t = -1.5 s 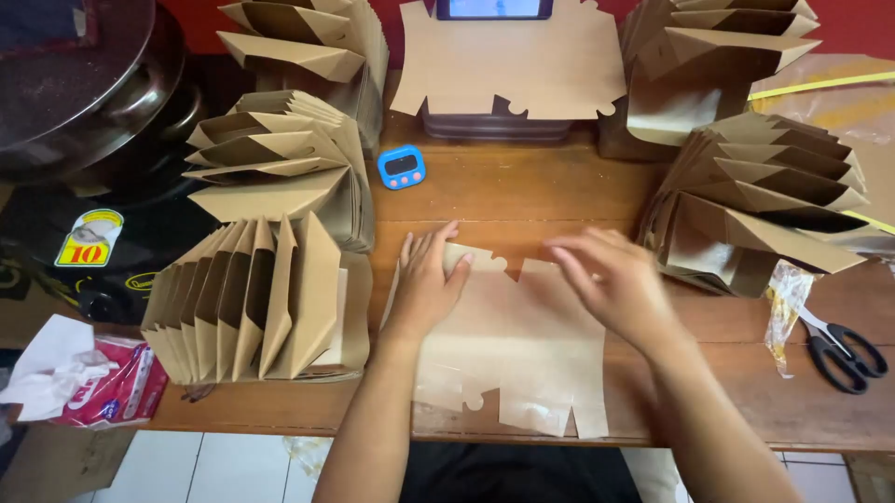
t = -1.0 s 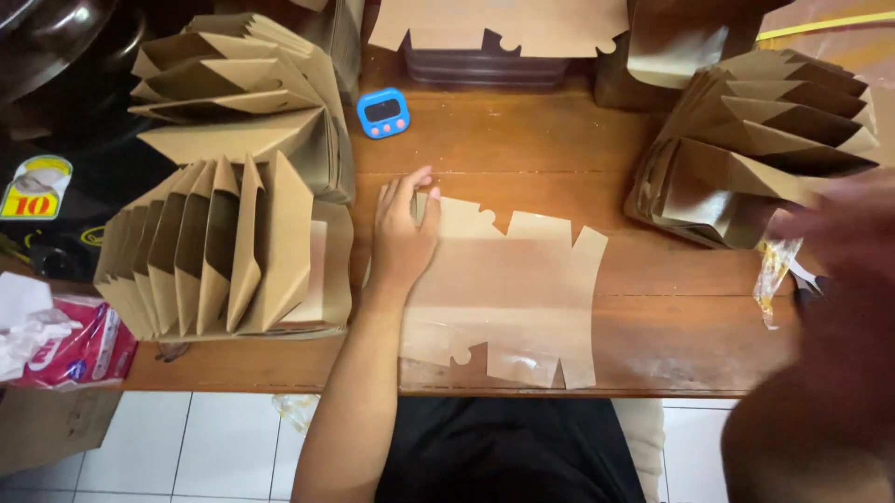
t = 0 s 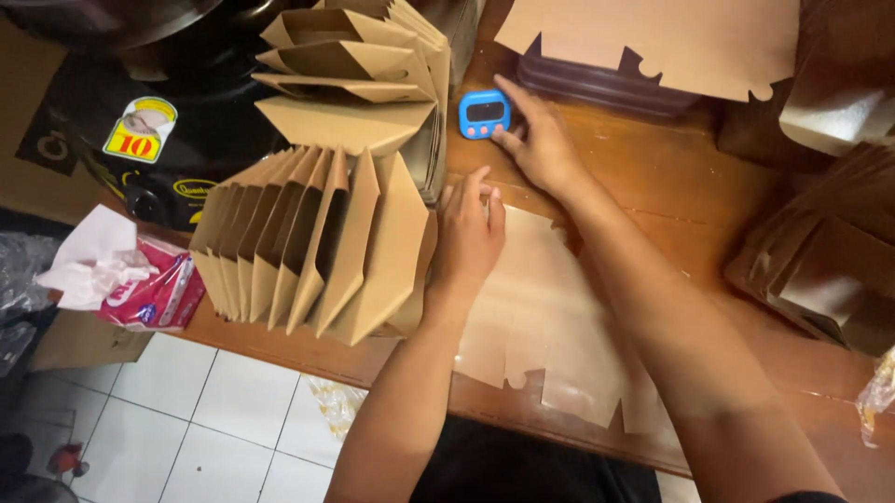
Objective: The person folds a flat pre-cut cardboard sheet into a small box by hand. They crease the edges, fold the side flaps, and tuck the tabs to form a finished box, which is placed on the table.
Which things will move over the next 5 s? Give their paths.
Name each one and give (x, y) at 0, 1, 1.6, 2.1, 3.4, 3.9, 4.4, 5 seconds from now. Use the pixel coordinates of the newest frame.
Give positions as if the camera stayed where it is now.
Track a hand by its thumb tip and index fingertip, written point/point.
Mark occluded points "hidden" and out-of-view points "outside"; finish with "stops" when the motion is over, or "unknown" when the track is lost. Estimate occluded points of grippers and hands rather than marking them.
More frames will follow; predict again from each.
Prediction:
flat pre-cut brown cardboard sheet: (538, 314) (538, 314) (564, 308) (568, 313) (576, 320) (582, 328) (583, 327) (577, 339)
left hand: (493, 193)/(489, 170) (486, 203)/(494, 172) (527, 238)/(526, 219) (498, 256)/(520, 216) (511, 247)/(516, 244) (521, 289)/(534, 262) (532, 285)/(538, 264) (515, 282)/(519, 241)
right hand: (494, 136)/(495, 79) (518, 173)/(531, 111) (603, 284)/(616, 236) (603, 288)/(619, 240) (553, 264)/(541, 255) (549, 303)/(544, 296) (541, 314)/(558, 304) (544, 316)/(547, 304)

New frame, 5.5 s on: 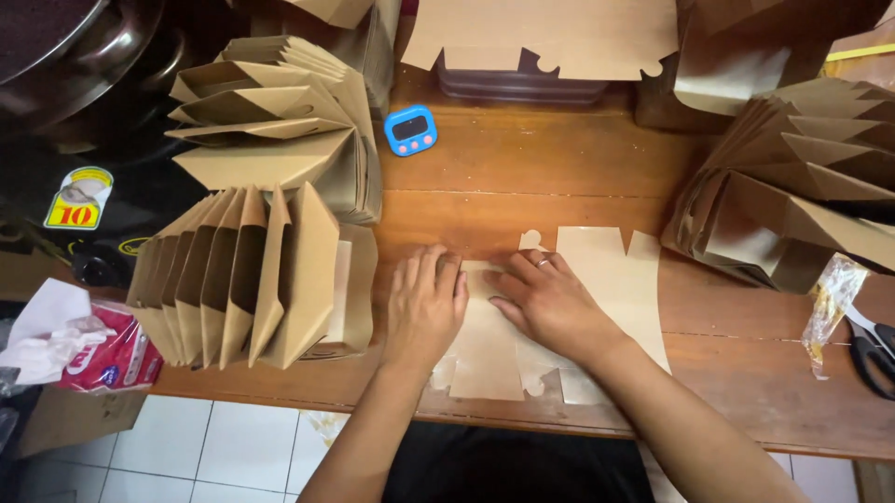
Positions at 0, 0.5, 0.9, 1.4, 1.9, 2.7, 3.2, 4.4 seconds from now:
left hand: (465, 273)/(458, 256) (470, 291)/(455, 264) (456, 303)/(432, 260) (454, 300)/(427, 260) (435, 373)/(439, 337) (453, 389)/(438, 341) (444, 382)/(436, 342) (429, 348)/(429, 351)
right hand: (490, 304)/(493, 284) (485, 304)/(494, 289) (455, 295)/(451, 268) (457, 297)/(448, 259) (463, 303)/(452, 273) (457, 377)/(443, 335) (453, 375)/(442, 335) (439, 352)/(440, 343)

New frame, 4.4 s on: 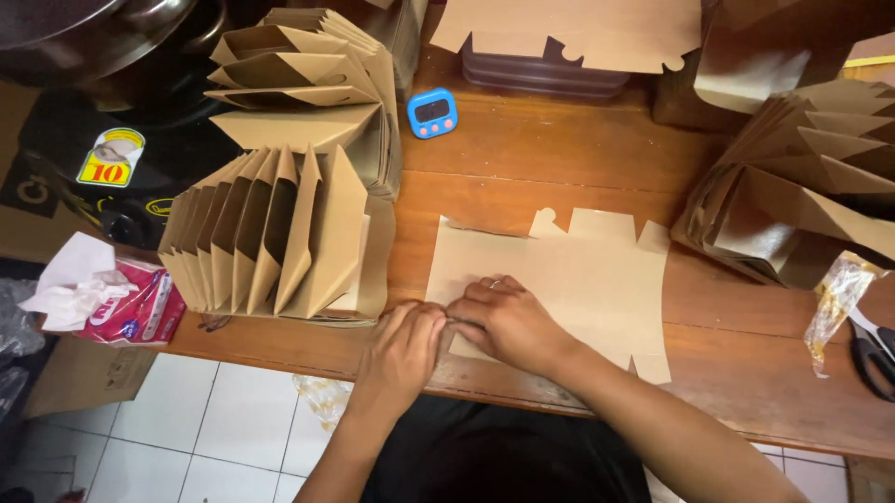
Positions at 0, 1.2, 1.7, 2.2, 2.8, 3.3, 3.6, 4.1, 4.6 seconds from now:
left hand: (440, 319)/(439, 323) (465, 334)/(458, 309) (471, 338)/(488, 332) (478, 321)/(484, 283) (503, 340)/(489, 315) (492, 327)/(502, 292) (492, 327)/(504, 303) (498, 321)/(506, 303) (504, 314)/(508, 304)
right hand: (448, 326)/(449, 319) (491, 380)/(486, 308) (520, 352)/(499, 334) (500, 325)/(500, 292) (499, 325)/(534, 270) (530, 289)/(540, 253) (540, 236)/(534, 198) (536, 244)/(544, 229) (534, 245)/(548, 222)

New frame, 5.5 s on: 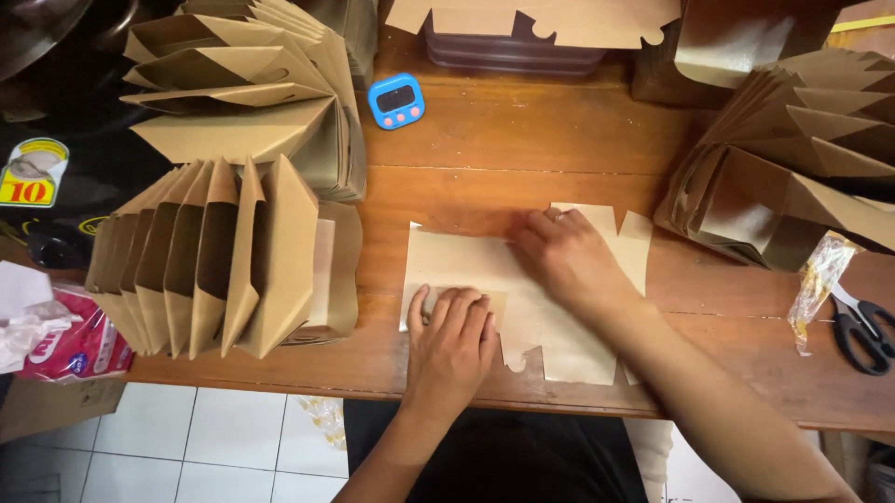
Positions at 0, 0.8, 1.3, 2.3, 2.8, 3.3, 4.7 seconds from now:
flat pre-cut brown cardboard sheet: (524, 289) (527, 290) (529, 290) (525, 291) (526, 286) (522, 295) (503, 304)
left hand: (489, 316)/(488, 309) (530, 391)/(511, 318) (512, 352)/(527, 341) (520, 372)/(528, 332) (533, 341)/(532, 319) (520, 337)/(523, 320) (555, 319)/(556, 272)
right hand: (512, 247)/(514, 235) (522, 269)/(518, 246) (523, 270)/(519, 249) (523, 277)/(515, 243) (567, 257)/(582, 197) (571, 242)/(568, 224) (603, 261)/(605, 246)

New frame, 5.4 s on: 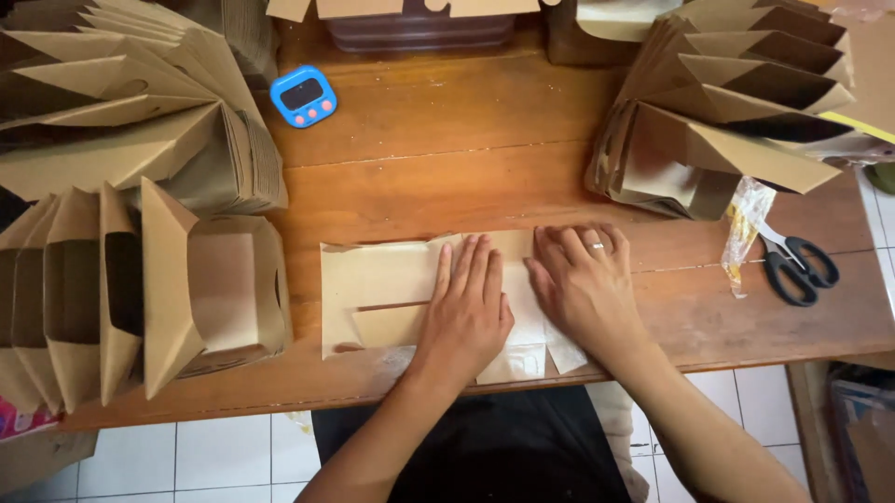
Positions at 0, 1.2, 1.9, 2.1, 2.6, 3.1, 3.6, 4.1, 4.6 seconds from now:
left hand: (503, 296)/(498, 252) (482, 361)/(489, 354) (484, 343)/(500, 330) (510, 370)/(503, 328) (506, 344)/(516, 300) (500, 341)/(519, 335) (528, 357)/(529, 346) (534, 353)/(563, 323) (557, 345)/(562, 305)
right hand: (531, 264)/(536, 239) (520, 394)/(502, 320) (516, 337)/(520, 304) (517, 337)/(549, 278) (549, 383)/(544, 311) (548, 351)/(549, 337) (550, 328)/(535, 303) (554, 326)/(579, 296) (570, 327)/(576, 286)

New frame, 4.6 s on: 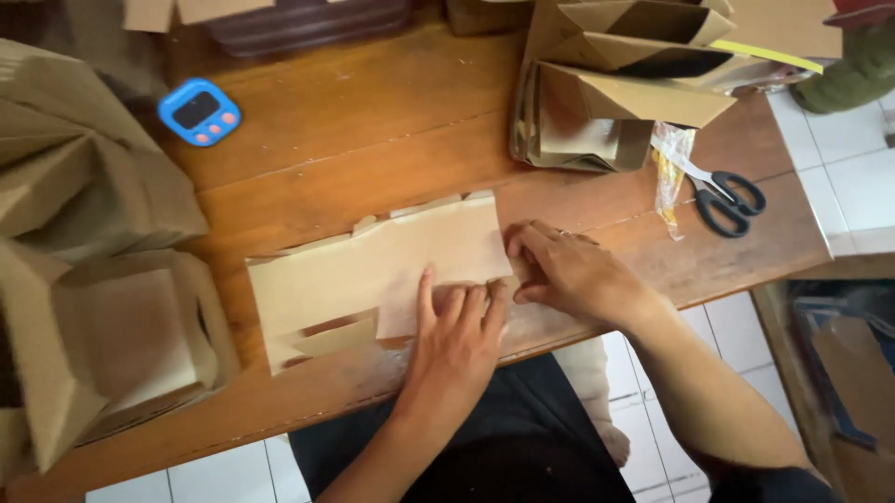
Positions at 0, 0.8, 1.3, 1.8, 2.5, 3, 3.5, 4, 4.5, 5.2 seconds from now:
flat pre-cut brown cardboard sheet: (387, 281) (383, 279) (383, 273) (383, 259) (392, 244) (392, 244) (383, 243) (387, 243) (436, 249) (433, 220)
left hand: (506, 321)/(502, 280) (439, 332)/(441, 333) (457, 334)/(454, 327) (395, 348)/(419, 332) (357, 320)/(363, 298) (355, 321)/(359, 302) (388, 301)/(361, 251) (394, 290)/(356, 239) (391, 386)/(396, 347) (401, 343)/(401, 327)
right hand: (522, 300)/(521, 258) (474, 202)/(475, 192) (502, 231)/(486, 213) (493, 255)/(475, 212) (497, 271)/(504, 271) (566, 205)/(559, 239) (407, 288)/(403, 211) (411, 291)/(399, 212) (453, 292)/(489, 210) (493, 316)/(480, 293)

